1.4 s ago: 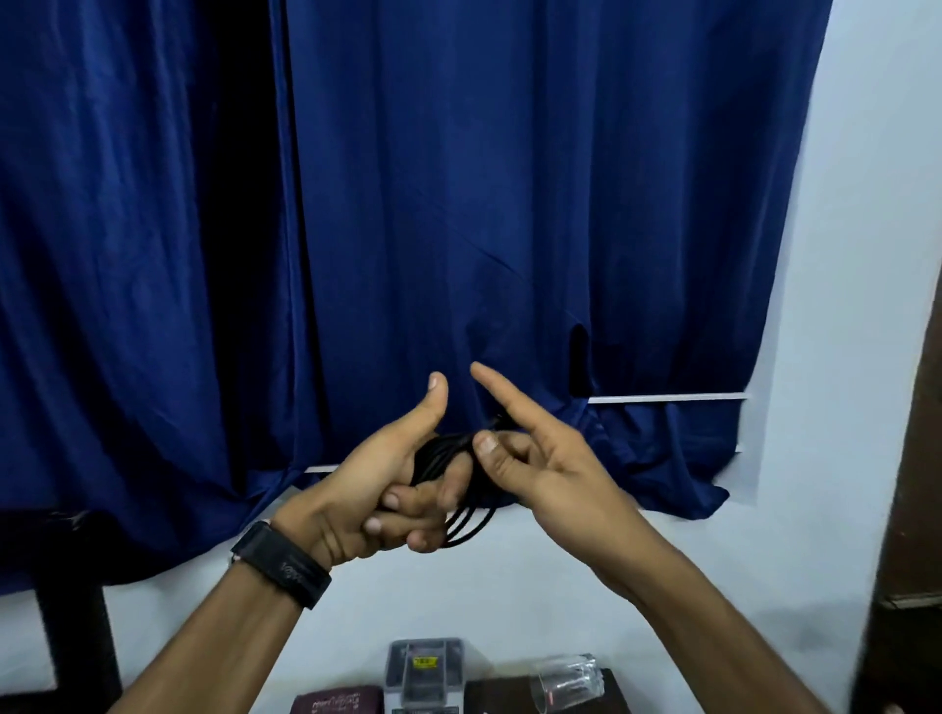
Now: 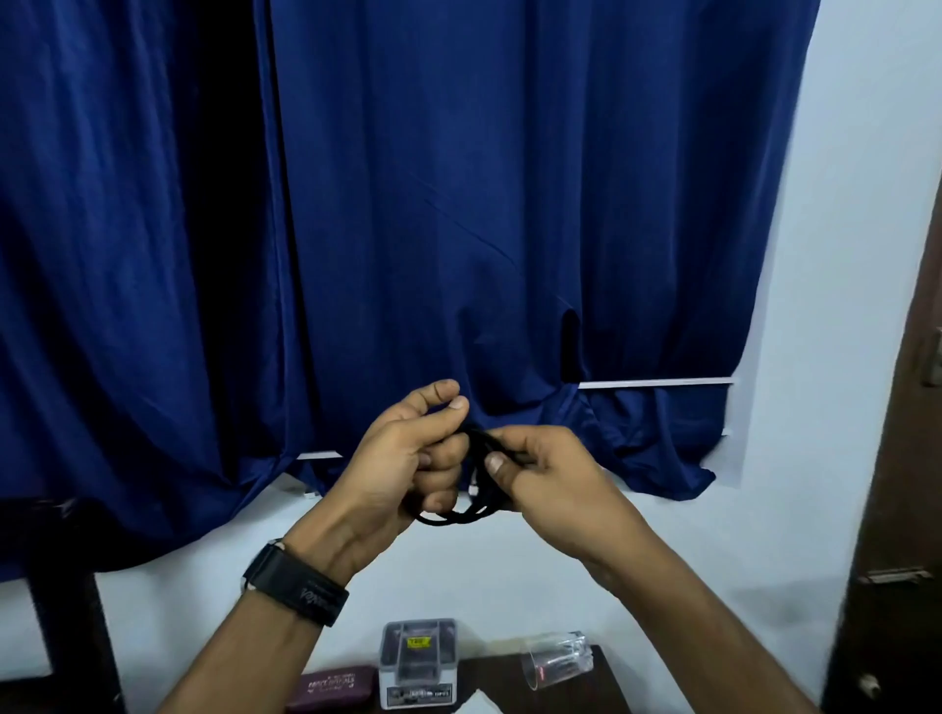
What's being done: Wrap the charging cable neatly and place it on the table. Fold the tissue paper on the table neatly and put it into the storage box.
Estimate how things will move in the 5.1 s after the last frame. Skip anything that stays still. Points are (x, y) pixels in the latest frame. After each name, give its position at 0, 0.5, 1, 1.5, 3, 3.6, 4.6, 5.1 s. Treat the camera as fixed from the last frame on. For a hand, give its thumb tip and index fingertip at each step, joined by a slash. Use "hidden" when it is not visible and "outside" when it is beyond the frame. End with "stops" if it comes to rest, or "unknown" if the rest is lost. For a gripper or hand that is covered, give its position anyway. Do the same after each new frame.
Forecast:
black charging cable: (462, 478) (452, 455) (470, 472) (484, 468) (508, 656) (483, 664) stops
left hand: (464, 403)/(461, 395) (451, 375)/(438, 384) (467, 408)/(471, 390) (469, 421)/(469, 399) outside outside outside outside
right hand: (491, 456)/(460, 462) (480, 464)/(463, 410) (479, 455)/(458, 459) (502, 431)/(497, 454) (519, 652)/(522, 639) (497, 656)/(488, 651) outside outside

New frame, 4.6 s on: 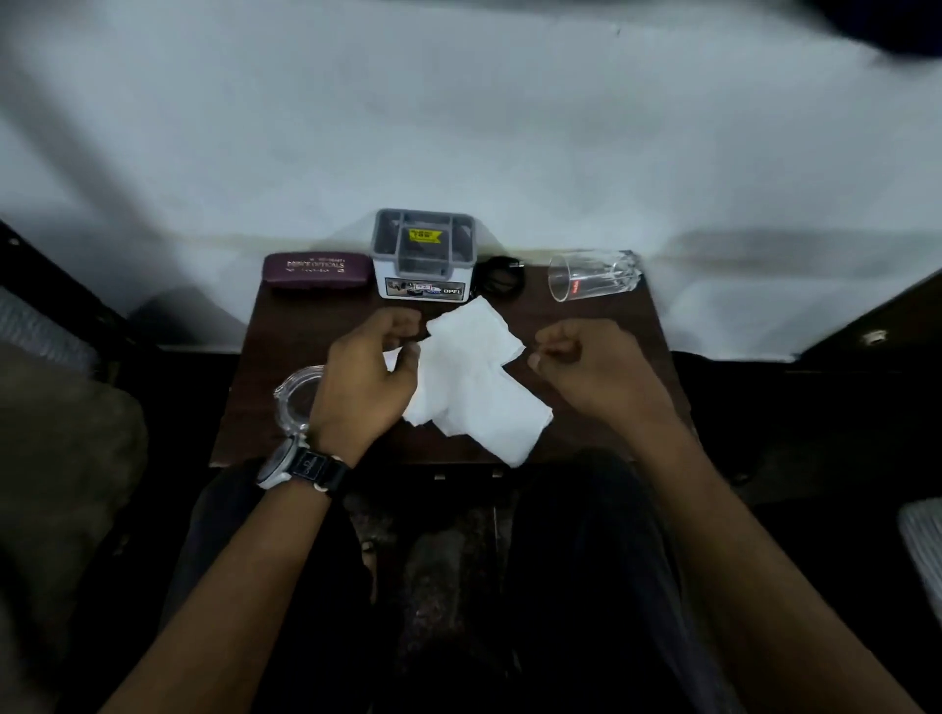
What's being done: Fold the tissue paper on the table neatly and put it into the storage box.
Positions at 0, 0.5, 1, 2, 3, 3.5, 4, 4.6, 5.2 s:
white tissue paper: (428, 386) (428, 386) (428, 386) (435, 395) (415, 291) (420, 304) (419, 309) (433, 282) hidden
white tissue paper: (468, 383) (468, 383) (468, 383) (502, 346) (464, 295) (460, 291) (467, 289) (477, 280) (469, 284)
left hand: (409, 349)/(418, 320) (404, 382)/(419, 350) (393, 337)/(417, 306) (441, 382)/(416, 351) (432, 277)/(441, 265) (439, 276)/(451, 265) (422, 287)/(447, 266) (450, 300)/(442, 282) (459, 259)/(464, 259)
right hand: (533, 359)/(536, 341) (532, 375)/(530, 352) (457, 380)/(455, 355) (495, 333)/(502, 330) (478, 280)/(479, 275) (476, 270)/(479, 265) (491, 276)/(489, 270) stops

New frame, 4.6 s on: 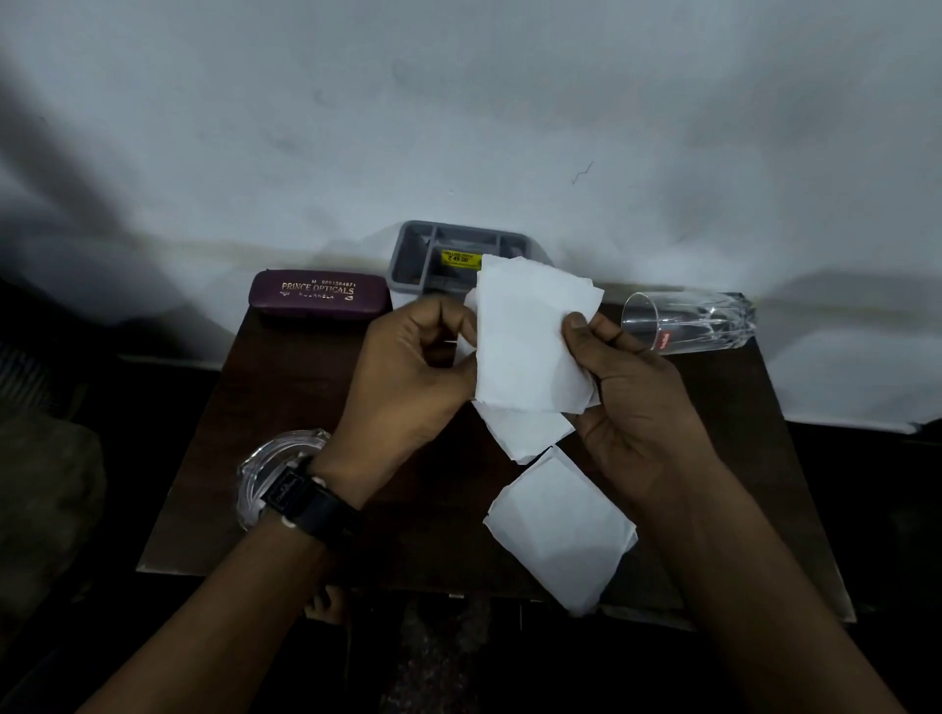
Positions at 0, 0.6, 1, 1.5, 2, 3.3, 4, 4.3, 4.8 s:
white tissue paper: (534, 336) (522, 341) (505, 335) (507, 337) (520, 345) (482, 341) (418, 325) (399, 330) (409, 339)
white tissue paper: (525, 431) (525, 431) (525, 431) (525, 431) (525, 431) (525, 431) (525, 431) (506, 405) (468, 364)
left hand: (492, 362)/(482, 340) (512, 309)/(517, 303) (493, 317)/(503, 305) (496, 320)/(504, 311) (518, 340)/(493, 294) (477, 321)/(484, 309) (430, 311)/(417, 289) (407, 312)/(392, 293) (424, 321)/(410, 309)
right hand: (563, 325)/(555, 313) (557, 326)/(552, 312) (554, 321)/(542, 305) (552, 317)/(546, 295) (560, 321)/(564, 301) (569, 300)/(537, 317) (548, 369)/(571, 386) (518, 400)/(562, 389) (552, 340)/(537, 316)

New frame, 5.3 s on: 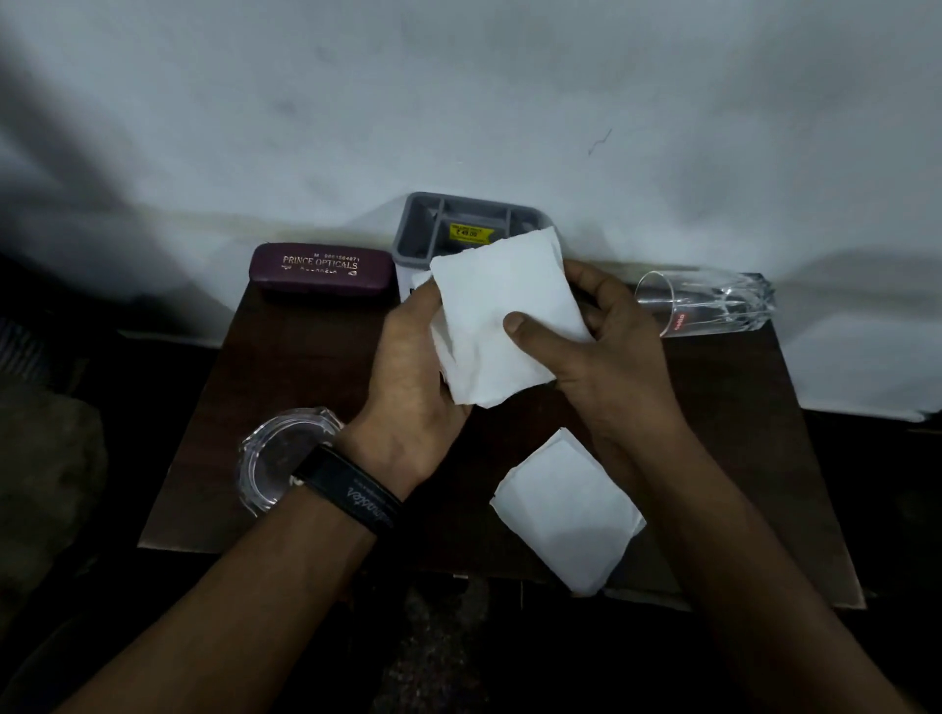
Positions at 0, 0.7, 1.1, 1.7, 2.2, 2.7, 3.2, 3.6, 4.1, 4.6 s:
white tissue paper: (508, 314) (470, 325) (487, 358) (506, 346) hidden hidden hidden hidden hidden hidden
white tissue paper: (568, 511) (568, 511) (564, 518) (532, 454) (531, 413) (532, 439) (544, 408) (554, 379) (548, 321) (531, 328)
left hand: (455, 278)/(496, 269) (462, 301)/(462, 286) (478, 338)/(473, 318) (516, 373)/(522, 356) (555, 368)/(547, 384) (522, 431)/(553, 407) (533, 421)/(552, 369) (527, 396)/(522, 333) (531, 336)/(519, 291) (494, 328)/(504, 303)
right hand: (508, 321)/(551, 268) (549, 446)/(580, 367) (554, 520)/(575, 439) (538, 436)/(521, 411) (537, 392)/(537, 330) (531, 404)/(526, 324) (543, 334)/(559, 286) (565, 341)/(566, 326) (567, 332)/(570, 300) (570, 341)/(566, 303)

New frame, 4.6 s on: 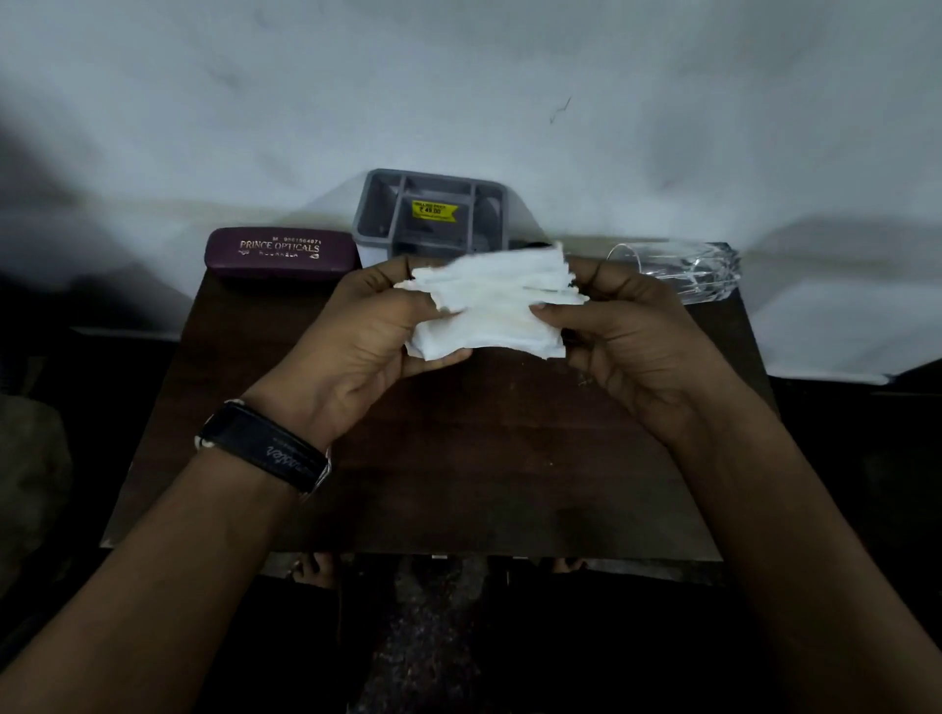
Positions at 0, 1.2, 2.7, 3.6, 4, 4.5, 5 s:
white tissue paper: (492, 303) (494, 312) (485, 296) (453, 273) (468, 226) (441, 124) (425, 158)
left hand: (458, 306)/(468, 280) (482, 296)/(469, 250) (459, 262)/(460, 266) (435, 258)/(433, 244) (444, 252)/(417, 231) (374, 222)/(354, 211) (364, 219)/(355, 210)
right hand: (534, 315)/(529, 276) (511, 308)/(522, 257) (510, 307)/(513, 259) (479, 273)/(477, 243) (468, 232)/(479, 214) (446, 134)/(458, 122) (425, 182)/(434, 138)

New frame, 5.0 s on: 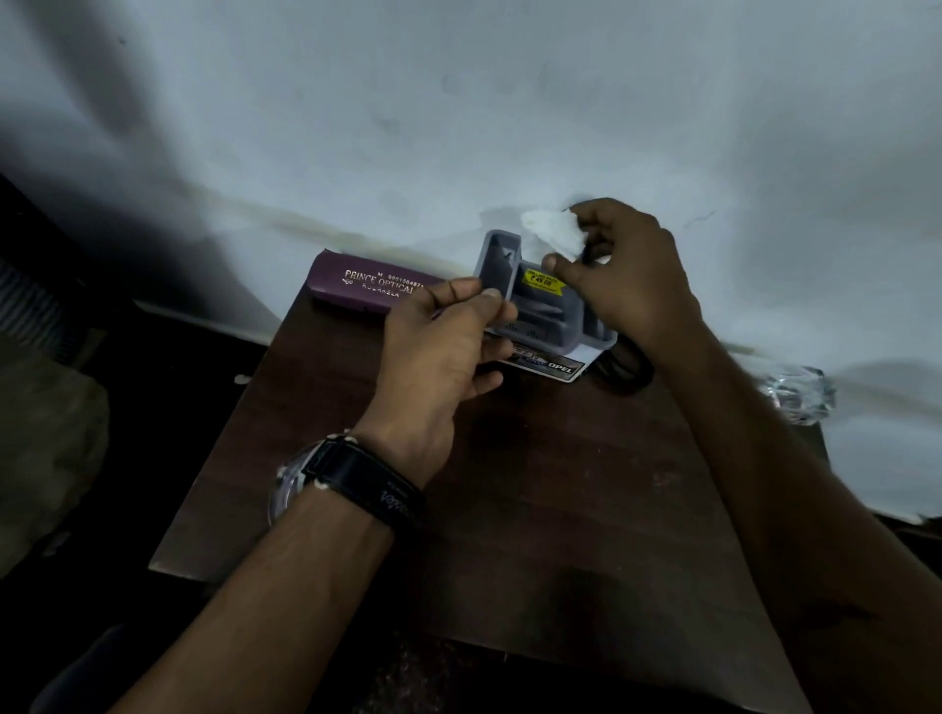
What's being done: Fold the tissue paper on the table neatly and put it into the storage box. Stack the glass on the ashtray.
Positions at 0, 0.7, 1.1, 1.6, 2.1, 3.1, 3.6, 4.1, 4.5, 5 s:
clear glass ashtray: (283, 496) (283, 496) (283, 496) (320, 545) (475, 486) (663, 473) (707, 483) (742, 468) (721, 482) (739, 458)
clear drinking glass: (787, 393) (787, 393) (787, 393) (787, 393) (787, 393) (761, 405) (861, 402) outside outside outside
left hand: (498, 289)/(486, 277) (509, 292)/(498, 285) (453, 262)/(458, 269) (476, 291)/(472, 301) (497, 370)/(514, 352) (652, 529)/(663, 400) (716, 544)/(707, 405) (774, 536)/(702, 374) (727, 560)/(688, 386) (743, 520)/(692, 360)
right hand: (548, 257)/(564, 216) (565, 259)/(577, 233) (586, 277)/(617, 227) (288, 579)/(306, 461) (453, 523)/(486, 419) (730, 435)/(754, 359) (813, 415)/(878, 355) (904, 390)/outside (900, 386)/outside (915, 378)/outside

